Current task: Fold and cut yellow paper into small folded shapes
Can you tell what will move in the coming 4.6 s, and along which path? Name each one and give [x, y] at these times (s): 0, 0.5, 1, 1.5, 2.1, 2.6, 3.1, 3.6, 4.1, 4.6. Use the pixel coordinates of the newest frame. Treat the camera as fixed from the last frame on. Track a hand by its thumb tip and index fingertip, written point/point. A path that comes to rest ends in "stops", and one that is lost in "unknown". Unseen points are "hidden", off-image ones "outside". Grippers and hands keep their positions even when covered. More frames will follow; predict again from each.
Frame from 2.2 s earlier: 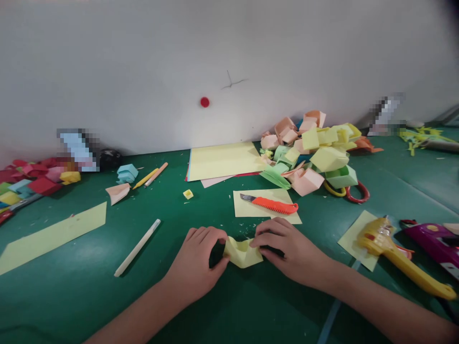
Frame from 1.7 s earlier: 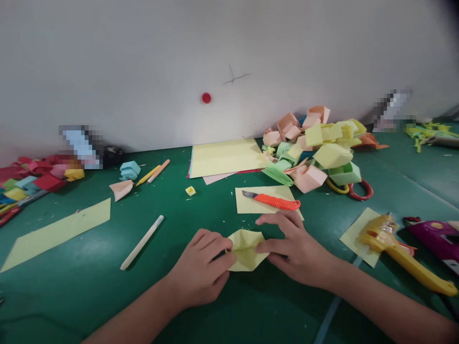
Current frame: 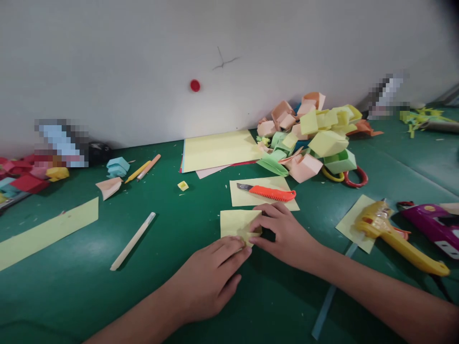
small folded yellow paper square: [240, 229] [238, 231] [239, 231] [239, 231] [238, 230] [238, 230] [238, 231] [237, 230] [243, 235] [248, 244]
left hand: [236, 276]/[254, 252] [236, 274]/[255, 251] [237, 273]/[255, 253] [237, 273]/[254, 251] [239, 274]/[255, 250] [236, 273]/[253, 252] [235, 270]/[252, 250] [235, 270]/[250, 251] [235, 269]/[246, 263] [229, 259]/[239, 254]
right hand: [253, 237]/[252, 234] [258, 239]/[251, 227] [267, 250]/[250, 239] [265, 249]/[248, 235] [266, 249]/[246, 233] [266, 247]/[246, 234] [266, 243]/[253, 243] [270, 231]/[261, 235] [276, 227]/[267, 223] [270, 261]/[259, 261]

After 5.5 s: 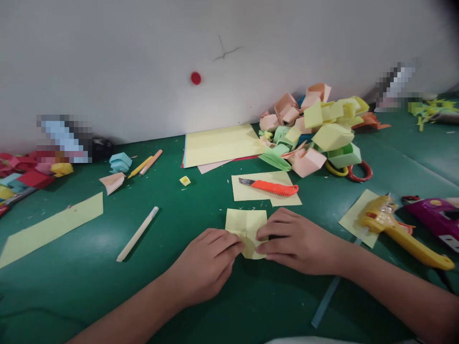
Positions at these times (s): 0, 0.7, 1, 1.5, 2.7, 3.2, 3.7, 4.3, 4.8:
left hand: [233, 258]/[246, 250] [233, 260]/[250, 248] [232, 261]/[252, 252] [232, 267]/[254, 254] [232, 265]/[253, 258] [230, 264]/[242, 262] [232, 262]/[250, 252] [232, 261]/[250, 251] [231, 264]/[258, 255]
right hand: [267, 255]/[258, 253] [255, 236]/[253, 239] [253, 234]/[251, 235] [256, 234]/[246, 222] [271, 236]/[273, 242] [278, 227]/[269, 224] [267, 242]/[262, 245] [257, 238]/[250, 234] [255, 236]/[255, 234]

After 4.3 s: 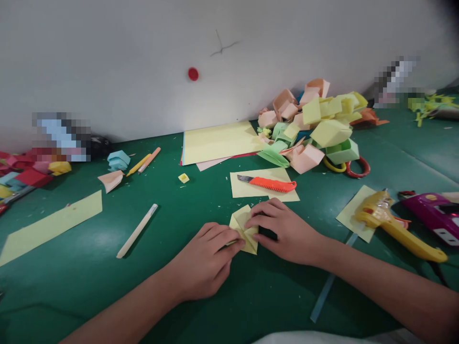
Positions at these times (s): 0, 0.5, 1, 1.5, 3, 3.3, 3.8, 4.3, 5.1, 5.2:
left hand: [231, 256]/[248, 246] [229, 259]/[256, 250] [228, 259]/[254, 248] [229, 261]/[257, 255] [233, 262]/[256, 257] [232, 263]/[256, 259] [233, 263]/[257, 256] stops
right hand: [255, 234]/[248, 230] [253, 232]/[253, 230] [252, 231]/[254, 231] [255, 240]/[257, 240] [252, 237]/[253, 233] [252, 237]/[252, 233] [252, 237]/[251, 231] [250, 236]/[249, 225] [258, 224]/[247, 211] [261, 218]/[250, 209]

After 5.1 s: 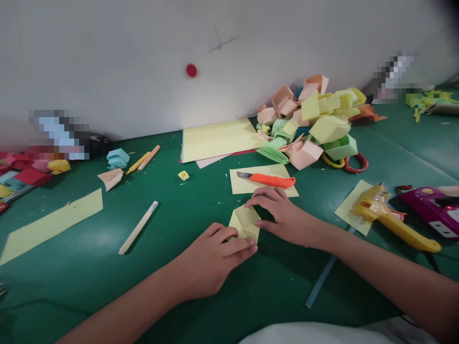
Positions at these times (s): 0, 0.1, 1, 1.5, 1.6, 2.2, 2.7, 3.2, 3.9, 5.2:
left hand: [232, 260]/[257, 249] [232, 259]/[257, 250] [231, 255]/[238, 259] [230, 251]/[240, 252] [233, 252]/[242, 249] [228, 241]/[236, 243] [232, 246]/[242, 241] [233, 246]/[241, 243] [235, 257]/[250, 251] [233, 262]/[248, 255]
right hand: [258, 220]/[247, 207] [261, 213]/[249, 205] [269, 224]/[249, 215] [263, 228]/[255, 231] [262, 229]/[258, 234] [259, 241]/[254, 245] [262, 248]/[260, 252] [251, 233]/[248, 237] [250, 232]/[249, 233] [264, 229]/[243, 223]

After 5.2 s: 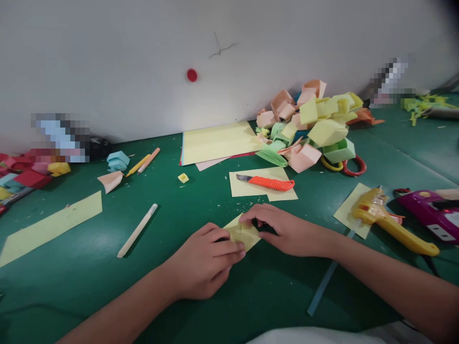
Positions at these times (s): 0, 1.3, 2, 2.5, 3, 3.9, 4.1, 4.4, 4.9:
left hand: [233, 265]/[248, 259] [239, 260]/[244, 253] [237, 252]/[243, 244] [228, 237]/[236, 231] [230, 240]/[235, 232] [230, 246]/[241, 245] [230, 245]/[241, 247] [231, 249]/[241, 253] [232, 250]/[242, 252]
right hand: [263, 232]/[243, 226] [256, 255]/[243, 237] [257, 237]/[247, 238] [255, 229]/[242, 231] stops

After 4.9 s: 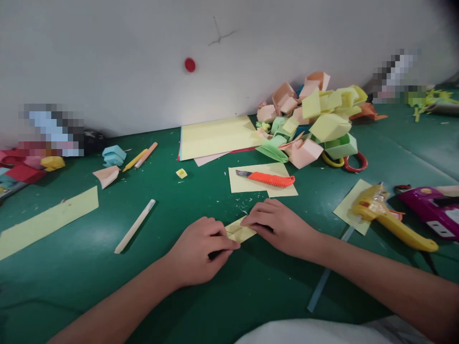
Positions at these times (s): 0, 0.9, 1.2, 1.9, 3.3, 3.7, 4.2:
left hand: [231, 246]/[241, 248] [228, 244]/[238, 248] [229, 244]/[238, 247] [224, 236]/[233, 233] [232, 251]/[236, 254] [229, 252]/[239, 251] [228, 244]/[236, 243]

